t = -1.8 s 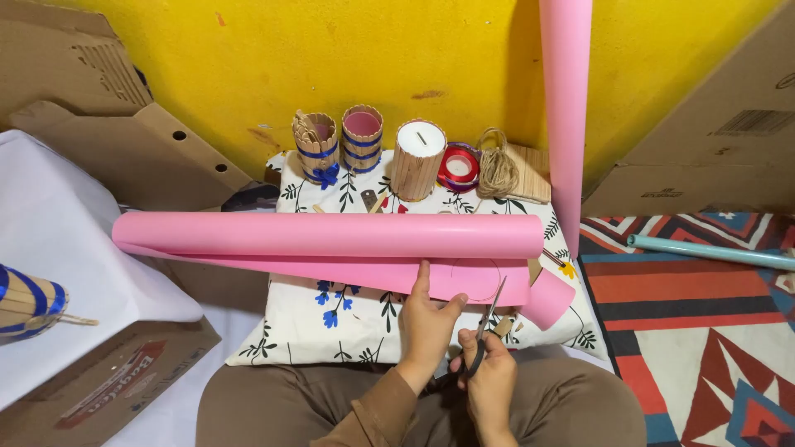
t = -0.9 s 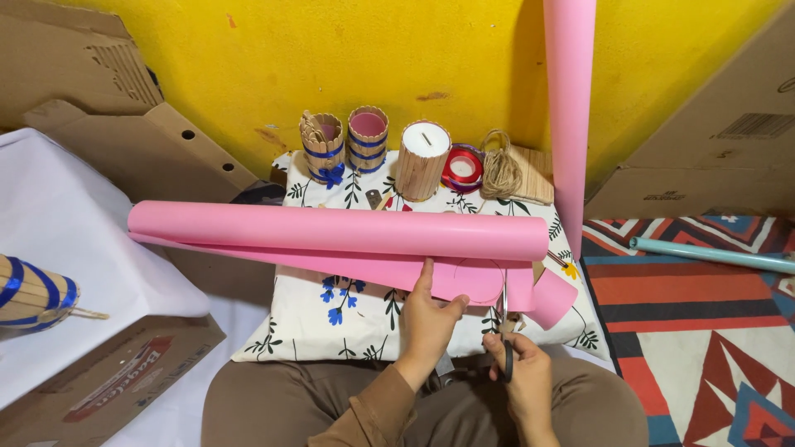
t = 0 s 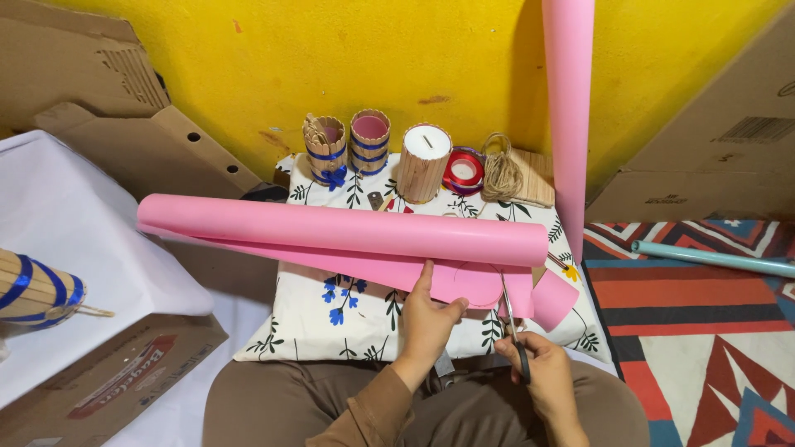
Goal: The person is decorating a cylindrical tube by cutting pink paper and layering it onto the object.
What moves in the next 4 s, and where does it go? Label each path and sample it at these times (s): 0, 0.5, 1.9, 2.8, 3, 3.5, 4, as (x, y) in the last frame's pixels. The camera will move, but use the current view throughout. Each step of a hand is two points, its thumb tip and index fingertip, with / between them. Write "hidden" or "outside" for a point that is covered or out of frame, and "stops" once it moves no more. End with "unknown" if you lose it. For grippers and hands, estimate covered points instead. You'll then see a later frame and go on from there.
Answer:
long pink paper roll: (345, 233) (349, 233) (357, 230) (358, 229) (361, 227) stops
black-handled scissors: (514, 333) (527, 328) (538, 316) (543, 304) (545, 297) (545, 295) (546, 291)
right hand: (500, 344)/(500, 347) (515, 343)/(521, 342) (527, 334)/(533, 287) (535, 327)/(537, 283) (540, 325)/(529, 273) (541, 316)/(528, 268) (544, 322)/(529, 280)

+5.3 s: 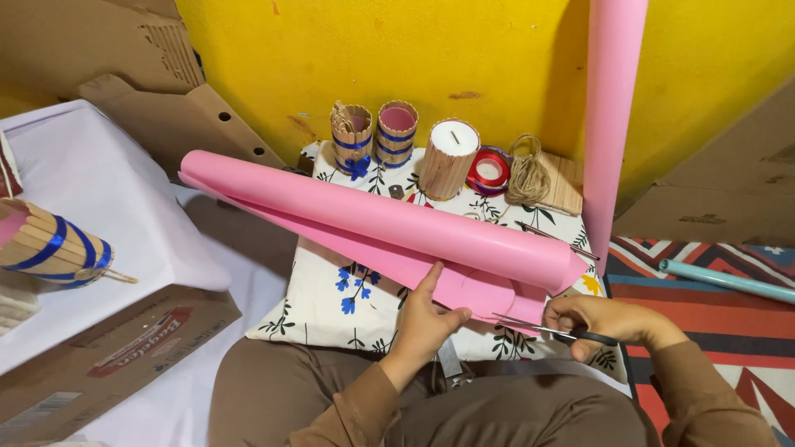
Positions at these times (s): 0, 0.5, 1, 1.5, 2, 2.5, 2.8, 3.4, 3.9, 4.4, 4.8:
black-handled scissors: (562, 333) (544, 323) (542, 322) (542, 323) (542, 329) (543, 335) (545, 338) (533, 345) (524, 350) (498, 353) (483, 350)
right hand: (577, 361)/(564, 333) (553, 355)/(557, 328) (553, 354)/(561, 328) (549, 360)/(562, 331) (552, 366)/(561, 332) (554, 366)/(535, 335) (554, 369)/(552, 339) (534, 376)/(521, 341) (523, 376)/(512, 337) (488, 377)/(507, 356) (471, 365)/(496, 352)

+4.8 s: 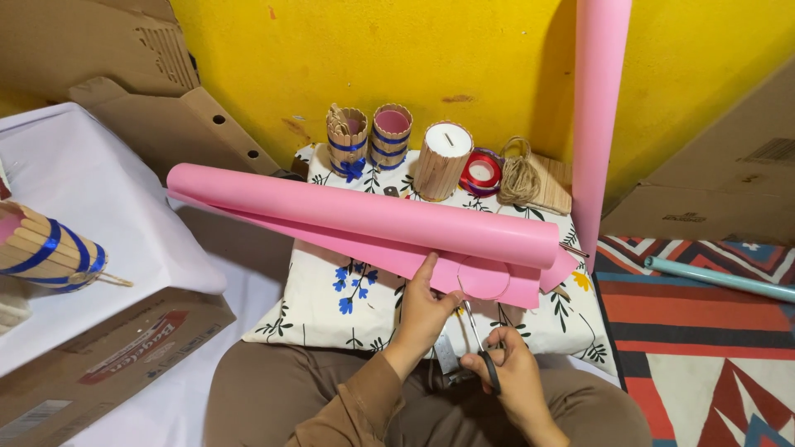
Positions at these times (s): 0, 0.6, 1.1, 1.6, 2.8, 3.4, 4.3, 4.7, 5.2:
long pink paper roll: (363, 217) (362, 218) (354, 229) (365, 230) (378, 231) stops
black-handled scissors: (478, 345) (470, 338) (466, 337) (475, 328) (478, 316) (477, 313) (483, 314) (481, 311) (480, 302)
left hand: (457, 297)/(434, 256) (464, 295)/(434, 255) (443, 254)/(449, 242) (437, 255)/(442, 224) (446, 236)/(451, 220) (448, 237)/(452, 221) (449, 232)/(455, 218) (451, 233)/(454, 218) (453, 228)/(459, 212)
right hand: (467, 359)/(490, 346) (457, 345)/(482, 342) (453, 342)/(477, 343) (460, 332)/(483, 335) (464, 316)/(481, 316) (464, 311)/(482, 312) (464, 314)/(497, 315) (463, 313)/(493, 313) (467, 300)/(491, 305)

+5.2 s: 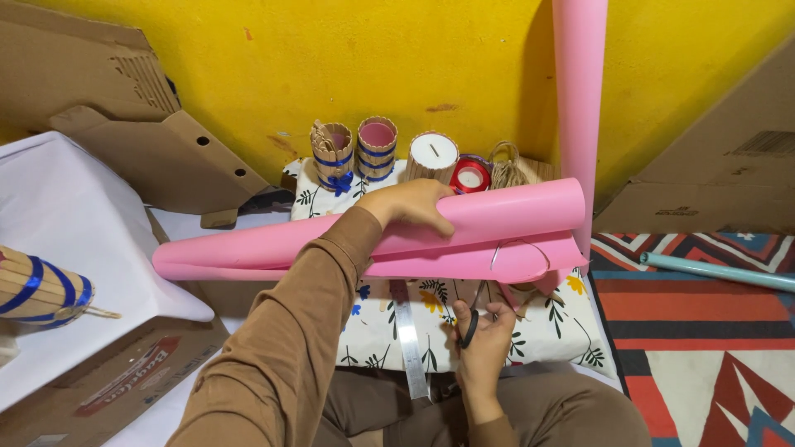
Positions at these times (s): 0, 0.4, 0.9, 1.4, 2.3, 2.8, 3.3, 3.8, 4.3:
black-handled scissors: (475, 308) (470, 301) (469, 290) (471, 285) (467, 275) (467, 272) (470, 270) (471, 267) (476, 267)
left hand: (444, 235)/(450, 219) (445, 235)/(446, 221) (451, 235)/(452, 221) (453, 236)/(453, 221) (461, 243)/(458, 221) (460, 244)/(457, 224) (464, 246)/(456, 228) stops
right hand: (462, 306)/(486, 310) (459, 295)/(480, 302) (462, 278)/(477, 290) (466, 272)/(480, 285) (469, 258)/(482, 276) (469, 257)/(480, 276) (477, 256)/(480, 272) (483, 253)/(479, 269) (486, 254)/(477, 270)

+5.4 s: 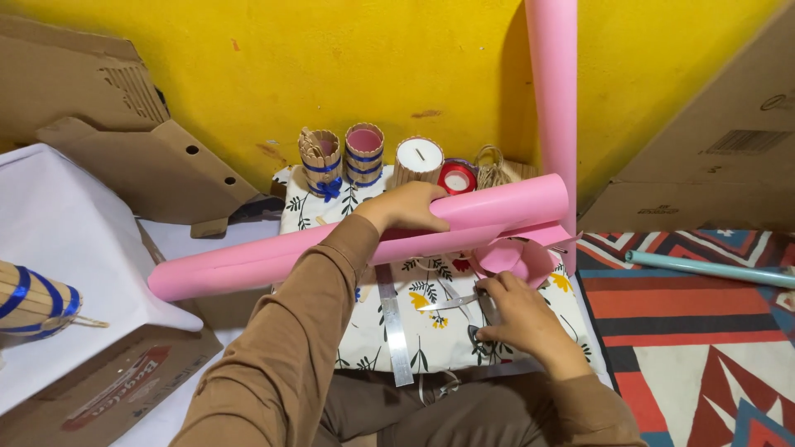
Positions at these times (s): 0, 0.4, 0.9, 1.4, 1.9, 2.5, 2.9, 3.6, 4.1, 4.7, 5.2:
black-handled scissors: (470, 302) (466, 328) (604, 307) (561, 286) (559, 285) (566, 287) (568, 288) (566, 291) (516, 291) (525, 294) (525, 294)
pink paper circle: (499, 257) (496, 271) (497, 285) (491, 288) (494, 292) (492, 294) (493, 296) (476, 310) (476, 310) (472, 305) (481, 293)
left hand: (442, 231)/(445, 212) (441, 238)/(445, 218) (435, 240)/(448, 222) (433, 243)/(448, 230) (436, 245)/(450, 230) (435, 245)/(449, 229) (435, 246)/(449, 230) (436, 243)/(441, 216) (445, 257)/(456, 204) (448, 182)/(392, 128) (439, 171)/(388, 114)
right hand: (485, 338)/(481, 286) (504, 340)/(479, 323) (629, 339)/(608, 307) (570, 310)/(553, 281) (573, 314)/(551, 278) (581, 310)/(565, 289) (579, 310)/(569, 291) (583, 315)/(583, 297) (525, 310)/(524, 288) (479, 322)/(480, 320) (491, 316)/(490, 306)

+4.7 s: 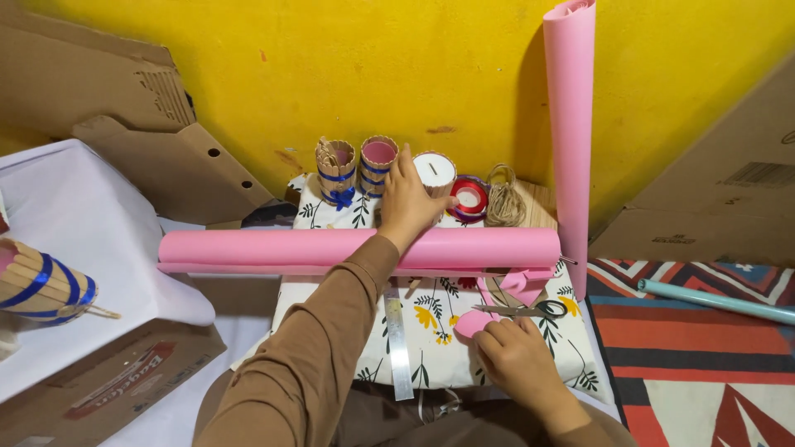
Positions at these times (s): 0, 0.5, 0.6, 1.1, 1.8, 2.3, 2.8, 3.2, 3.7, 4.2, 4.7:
pink paper circle: (473, 324) (483, 312) (484, 310) (383, 358) (431, 280) (351, 288) (355, 281) (352, 282) (352, 286) (354, 284) (342, 287)
stick-covered tube with white slotted top: (431, 184) (432, 177) (431, 169) (391, 197) (351, 295) (349, 313) (350, 305) (349, 306) (342, 319) (347, 318) (333, 317)
left hand: (455, 200)/(404, 147) (447, 189)/(400, 132) (448, 180)/(399, 121) (415, 214)/(342, 123) (371, 324)/(334, 258) (375, 326)/(332, 258) (380, 323)/(331, 254) (379, 325)/(332, 254) (339, 286)/(339, 261) (345, 282)/(346, 273) (367, 335)/(339, 280)
right hand: (480, 342)/(480, 341) (492, 336)/(491, 326) (495, 338)/(493, 324) (392, 347)/(381, 337) (443, 264)/(437, 244) (356, 269)/(358, 257) (363, 265)/(363, 255) (359, 268)/(360, 255) (357, 269)/(356, 256) (361, 276)/(360, 270) (357, 293)/(357, 280)

